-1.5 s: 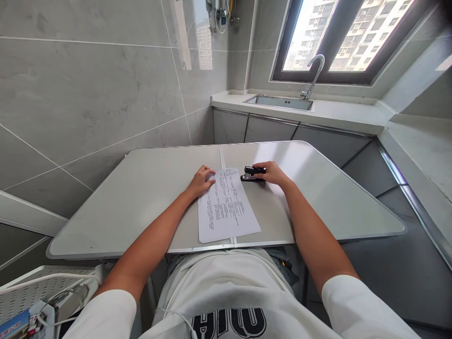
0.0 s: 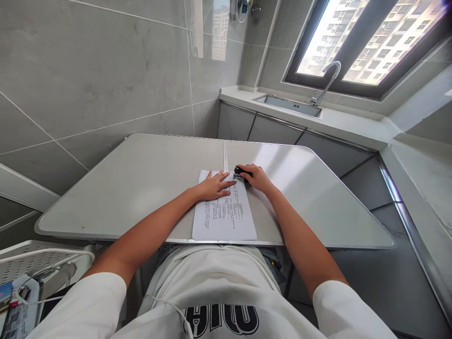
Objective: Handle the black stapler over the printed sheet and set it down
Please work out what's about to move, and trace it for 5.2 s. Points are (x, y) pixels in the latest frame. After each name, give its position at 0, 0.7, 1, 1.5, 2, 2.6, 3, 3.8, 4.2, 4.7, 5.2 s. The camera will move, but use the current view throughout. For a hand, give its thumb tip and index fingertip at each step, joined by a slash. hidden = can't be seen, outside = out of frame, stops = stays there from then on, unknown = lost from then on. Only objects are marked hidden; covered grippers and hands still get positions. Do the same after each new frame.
black stapler: (242, 173) (240, 174) (240, 174) (238, 174) (246, 172) (232, 170) (217, 185) (254, 192) stops
printed paper sheet: (223, 206) (223, 207) (223, 206) (223, 205) (222, 204) (222, 203) (227, 204) (264, 205) stops
right hand: (242, 173)/(235, 167) (240, 174)/(233, 170) (240, 174)/(233, 170) (239, 175)/(232, 176) (251, 177)/(248, 172) (232, 174)/(235, 173) (220, 191)/(219, 187) (252, 185)/(257, 179) (275, 167)/(277, 164) stops

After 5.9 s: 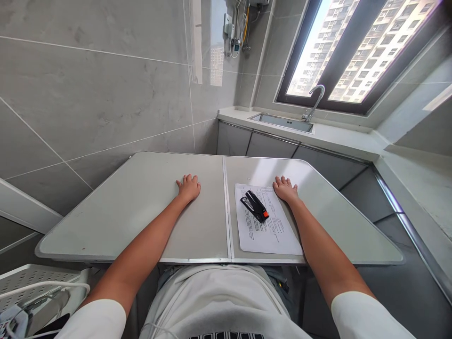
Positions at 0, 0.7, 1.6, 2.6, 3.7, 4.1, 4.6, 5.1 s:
black stapler: (255, 206) (255, 206) (255, 206) (255, 206) (225, 211) (197, 203) (190, 203) (191, 207)
printed paper sheet: (265, 218) (265, 218) (265, 218) (266, 219) (233, 228) (204, 222) (197, 221) (198, 221)
left hand: (198, 183)/(197, 179) (198, 183)/(197, 179) (198, 183)/(197, 179) (198, 183)/(197, 179) (197, 181)/(197, 179) (180, 168)/(185, 168) (182, 168)/(186, 169) (184, 169)/(187, 171)

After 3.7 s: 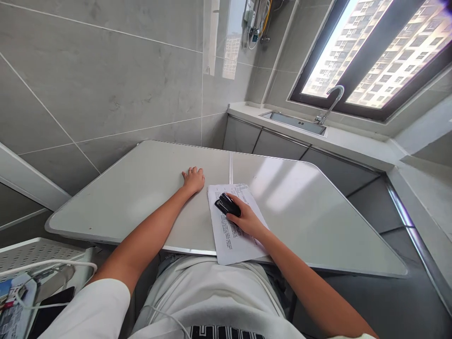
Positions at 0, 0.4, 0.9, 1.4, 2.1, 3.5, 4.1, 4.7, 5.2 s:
black stapler: (228, 206) (201, 196) (194, 194) (195, 199) stops
printed paper sheet: (234, 223) (207, 215) (199, 214) stops
left hand: (202, 174)/(203, 172) (187, 159)/(192, 160) (189, 160)/(193, 161) (191, 160)/(193, 163) (193, 164)/(195, 164) stops
right hand: (229, 215)/(226, 194) (200, 207)/(201, 182) (192, 199)/(196, 181) (263, 175)/(262, 171) (257, 178)/(256, 177) (241, 172)/(241, 174) (201, 170)/(203, 170) (254, 176)/(252, 178) (267, 184)/(268, 187)

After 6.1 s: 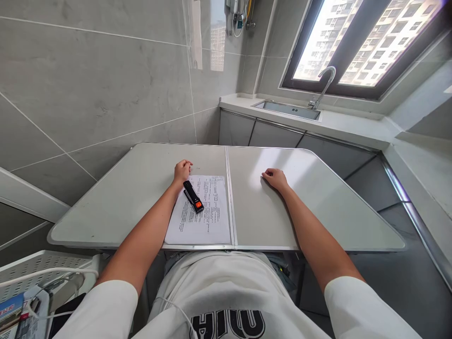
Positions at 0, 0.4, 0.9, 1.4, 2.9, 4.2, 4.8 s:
black stapler: (194, 197) (194, 197) (194, 197) (194, 197) (194, 197) (224, 185) (225, 186)
printed paper sheet: (201, 209) (201, 209) (200, 210) (201, 209) (225, 209) stops
left hand: (189, 165)/(192, 166) (199, 173)/(201, 175) (207, 177)/(204, 177) (206, 172)/(200, 177) (207, 179)/(211, 177) (212, 182)/(213, 183) (212, 181)/(216, 180)
right hand: (264, 174)/(266, 178) (263, 174)/(266, 178) (263, 174)/(266, 178) (241, 178)/(245, 184) (246, 196)/(259, 190) (227, 193)/(231, 192) (230, 192)/(232, 191)

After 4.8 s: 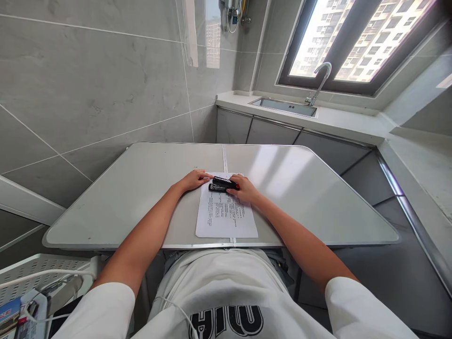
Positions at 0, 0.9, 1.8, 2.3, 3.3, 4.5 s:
left hand: (209, 180)/(214, 179) (209, 180)/(214, 178) (209, 179)/(213, 179) (209, 180)/(214, 178) (214, 178)/(215, 178) (211, 169)/(212, 177)
right hand: (227, 190)/(230, 189) (243, 174)/(240, 185) (243, 177)/(246, 187) (234, 177)/(236, 183) (233, 181)/(232, 177) (226, 191)/(217, 191)

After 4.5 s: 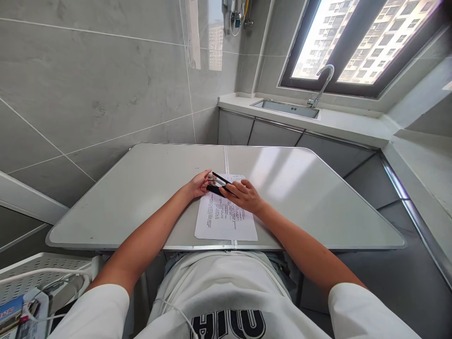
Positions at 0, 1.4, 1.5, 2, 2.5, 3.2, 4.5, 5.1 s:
left hand: (212, 170)/(214, 178) (205, 162)/(198, 172) (207, 167)/(202, 171) (219, 174)/(221, 172) (222, 174)/(226, 169) (222, 178)/(228, 171) (198, 172)/(201, 169) (200, 171)/(204, 172)
right hand: (228, 192)/(219, 192) (228, 194)/(230, 190) (228, 191)/(228, 187) (227, 189)/(222, 178) (224, 191)/(217, 177) (224, 193)/(215, 182) (267, 165)/(259, 164) (250, 167)/(248, 174)

